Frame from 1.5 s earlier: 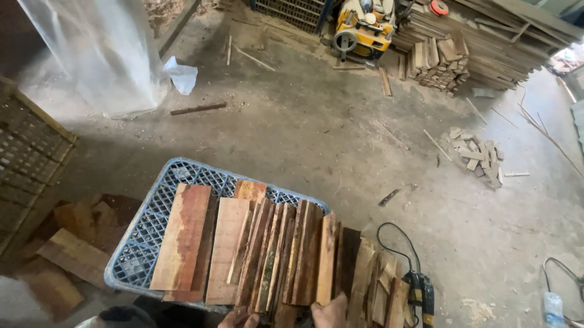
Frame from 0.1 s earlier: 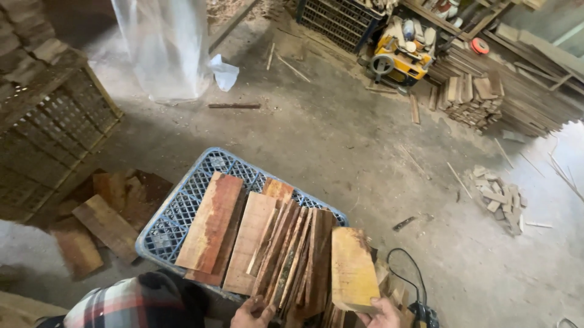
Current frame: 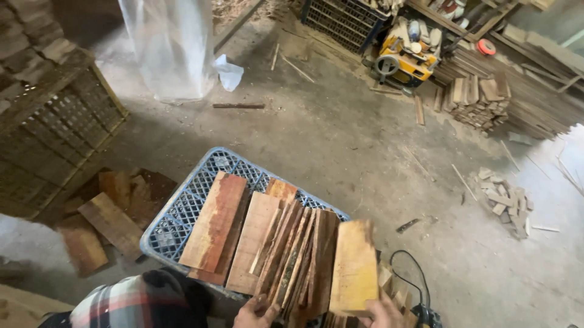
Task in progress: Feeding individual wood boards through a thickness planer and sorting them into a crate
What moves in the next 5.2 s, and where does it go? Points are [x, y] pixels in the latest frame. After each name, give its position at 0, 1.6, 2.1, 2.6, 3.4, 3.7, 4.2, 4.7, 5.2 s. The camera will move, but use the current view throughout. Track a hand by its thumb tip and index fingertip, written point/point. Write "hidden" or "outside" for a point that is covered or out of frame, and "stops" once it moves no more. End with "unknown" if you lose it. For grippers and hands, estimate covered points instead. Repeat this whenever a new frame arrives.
yellowish wood board: [354, 267] [351, 276] [360, 276] [370, 277] stops
pink and tan wood board: hidden [338, 277] [338, 277] [340, 278] [338, 268] [336, 263] stops
dark red-brown wood board: [323, 260] [323, 260] [323, 260] [323, 260] [323, 260] [321, 256] [332, 278] [324, 279] [324, 279]
orange board with dark knot: hidden hidden hidden hidden hidden hidden [301, 260] [300, 260] [314, 271]

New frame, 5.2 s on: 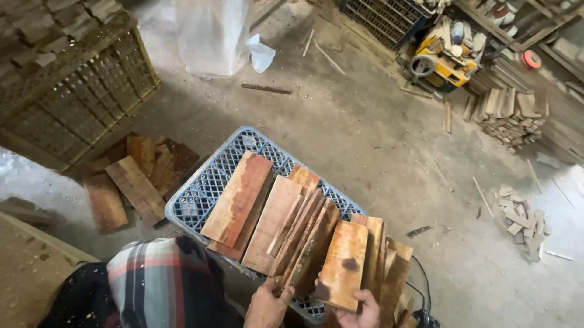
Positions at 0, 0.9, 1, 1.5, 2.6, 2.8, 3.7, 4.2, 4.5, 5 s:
board with mossy bark edge: [311, 244] [311, 244] [311, 242] [346, 255] [347, 260] stops
orange-brown wood board: [300, 239] [300, 239] [300, 239] [325, 257] [334, 255] stops
reddish mottled wood board: hidden hidden hidden [304, 238] [304, 238] [306, 237] [320, 255] [304, 257] [292, 258] [295, 253]
left hand: [291, 288]/[280, 283] [290, 288]/[282, 280] [289, 288]/[281, 280] [290, 287]/[281, 280] [291, 288]/[280, 278] [289, 288]/[282, 280] [291, 286]/[281, 281] [294, 281]/[280, 277] [288, 298]/[276, 288] [284, 298]/[270, 285]
right hand: [354, 291]/[336, 272] [295, 285]/[320, 261] [283, 282]/[315, 259] [315, 298]/[327, 283] [289, 267]/[313, 255] [277, 258]/[307, 254] [319, 287]/[318, 271] [316, 290]/[312, 272] [307, 302]/[300, 278] [293, 304]/[302, 273]

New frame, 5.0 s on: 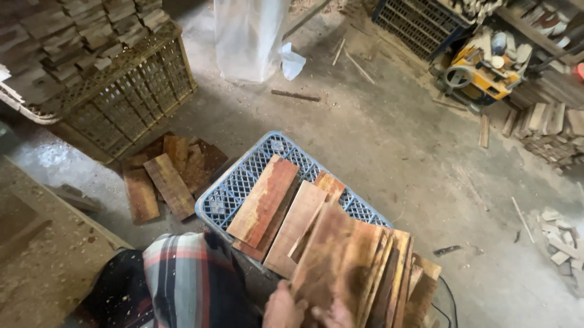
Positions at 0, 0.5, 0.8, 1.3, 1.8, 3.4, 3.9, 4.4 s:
reddish mottled wood board: [320, 257] [352, 257] [352, 257] [352, 257] [352, 257] hidden hidden hidden
olive-brown wood board: [320, 241] [326, 239] [331, 230] [349, 257] [349, 257] hidden hidden hidden
short pale wood board: [303, 235] [303, 235] [314, 225] [334, 246] [334, 246] hidden hidden hidden
wide pale pink wood board: [295, 228] [295, 228] [295, 228] [295, 228] [295, 226] [268, 221] [51, 239] outside
left hand: [305, 302]/[291, 287] [302, 285]/[288, 272] [301, 279]/[291, 273] [299, 278]/[289, 269] [290, 264]/[270, 263] [277, 283]/[275, 258] [62, 309]/[48, 283] outside
right hand: [314, 308]/[324, 278] [300, 256]/[324, 241] [293, 250]/[328, 230] [294, 258]/[318, 244] [291, 259]/[305, 241] unknown

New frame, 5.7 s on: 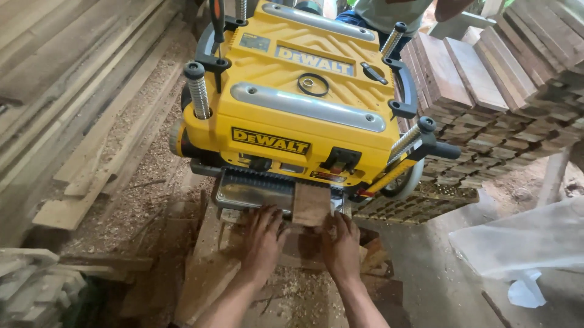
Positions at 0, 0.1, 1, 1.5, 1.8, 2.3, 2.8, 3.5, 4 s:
left hand: [291, 230]/[284, 208] [299, 225]/[290, 202] [305, 208]/[292, 192] [308, 240]/[289, 199] [308, 242]/[291, 200] [304, 245]/[291, 200] [302, 244]/[291, 201] stops
right hand: [323, 225]/[335, 211] [329, 229]/[330, 224] [323, 201]/[331, 201] [315, 234]/[326, 209] [314, 236]/[326, 209] [320, 246]/[328, 210] [329, 247]/[327, 209] [335, 250]/[327, 209] [325, 246]/[328, 210]

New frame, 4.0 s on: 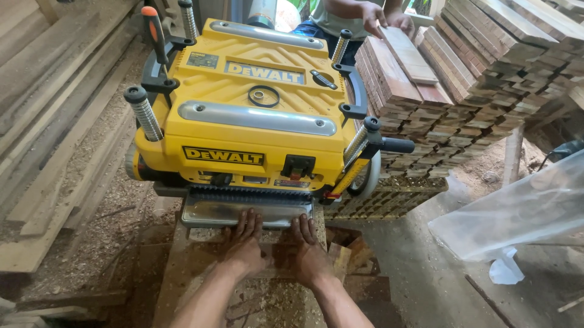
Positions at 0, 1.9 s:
right hand: [297, 255]/[296, 218] outside

